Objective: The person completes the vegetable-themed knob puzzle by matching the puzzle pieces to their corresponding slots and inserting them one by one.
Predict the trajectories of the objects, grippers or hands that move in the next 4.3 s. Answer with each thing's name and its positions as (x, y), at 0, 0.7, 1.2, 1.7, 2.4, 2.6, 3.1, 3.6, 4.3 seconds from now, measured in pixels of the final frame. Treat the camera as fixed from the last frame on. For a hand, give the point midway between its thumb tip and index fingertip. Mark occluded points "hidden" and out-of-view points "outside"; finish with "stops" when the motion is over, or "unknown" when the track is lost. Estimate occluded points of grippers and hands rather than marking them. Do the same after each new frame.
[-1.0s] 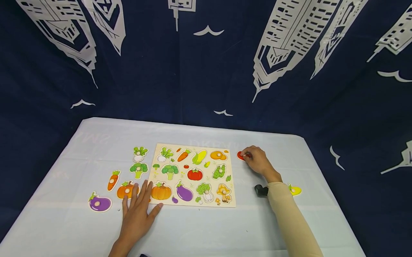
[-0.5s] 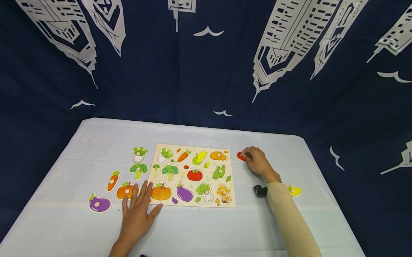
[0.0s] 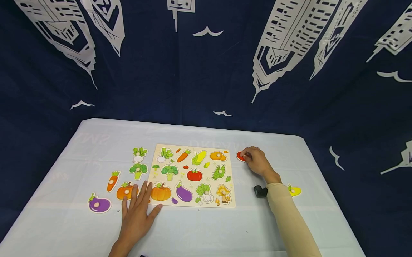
red tomato puzzle piece: (243, 156) (237, 156) (228, 157) (217, 163) (204, 171) (200, 172) (194, 175) stops
right hand: (247, 157) (240, 156) (232, 159) (221, 165) (207, 172) (203, 173) (198, 176) (196, 177) (199, 171)

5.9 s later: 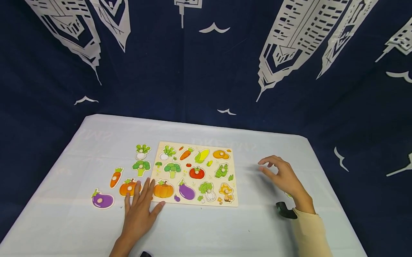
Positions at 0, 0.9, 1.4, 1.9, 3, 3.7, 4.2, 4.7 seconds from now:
yellow corn puzzle piece: (296, 191) (296, 191) (294, 191) (294, 191) (275, 181) (254, 170) (236, 165) (220, 160)
right hand: (264, 167) (295, 189) (297, 193) (297, 192) (277, 181) (257, 171) (239, 164) (224, 158)

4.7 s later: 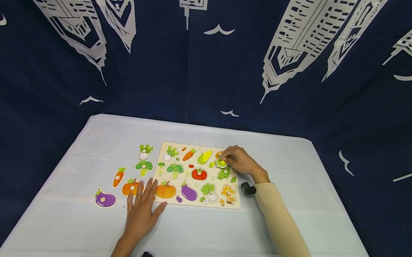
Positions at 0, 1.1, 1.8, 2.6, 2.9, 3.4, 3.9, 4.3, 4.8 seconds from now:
yellow corn puzzle piece: (223, 161) (204, 157) stops
right hand: (226, 160) (206, 158) (222, 155) (246, 170) (241, 176) unknown

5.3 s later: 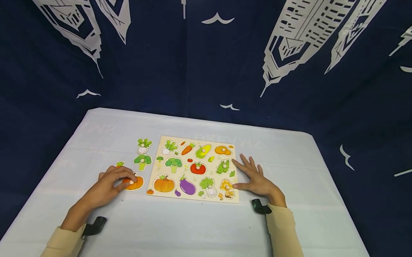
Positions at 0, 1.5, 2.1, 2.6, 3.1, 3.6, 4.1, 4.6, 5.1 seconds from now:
orange pumpkin puzzle piece: (133, 182) (137, 181) (148, 183) (158, 184) (163, 184) stops
left hand: (138, 184) (142, 184) (153, 185) (164, 186) (169, 186) (170, 186) (170, 187) (159, 185) (139, 184)

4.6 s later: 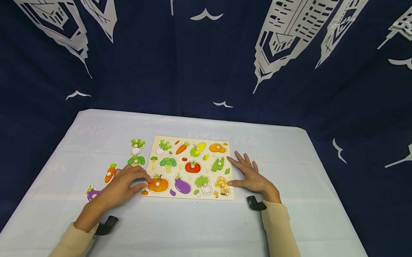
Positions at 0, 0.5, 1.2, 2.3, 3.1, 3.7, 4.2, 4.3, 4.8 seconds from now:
purple eggplant puzzle piece: (95, 194) (95, 194) (95, 194) (98, 196) (102, 194) (115, 186) (130, 184) (134, 184) (153, 184)
left hand: (153, 185) (133, 186) (110, 194) (103, 202) (106, 198) (119, 191) (136, 188) (139, 188) (158, 188)

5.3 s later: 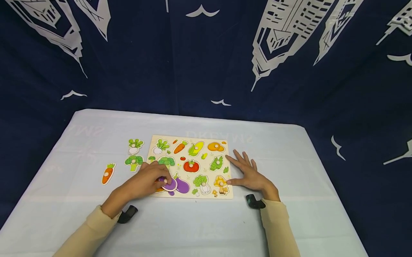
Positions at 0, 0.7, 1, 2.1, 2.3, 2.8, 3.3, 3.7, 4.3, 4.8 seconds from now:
purple eggplant puzzle piece: (167, 183) (178, 186) stops
left hand: (172, 186) (183, 188) (186, 189) (174, 175) (167, 170) (151, 164) (141, 164) stops

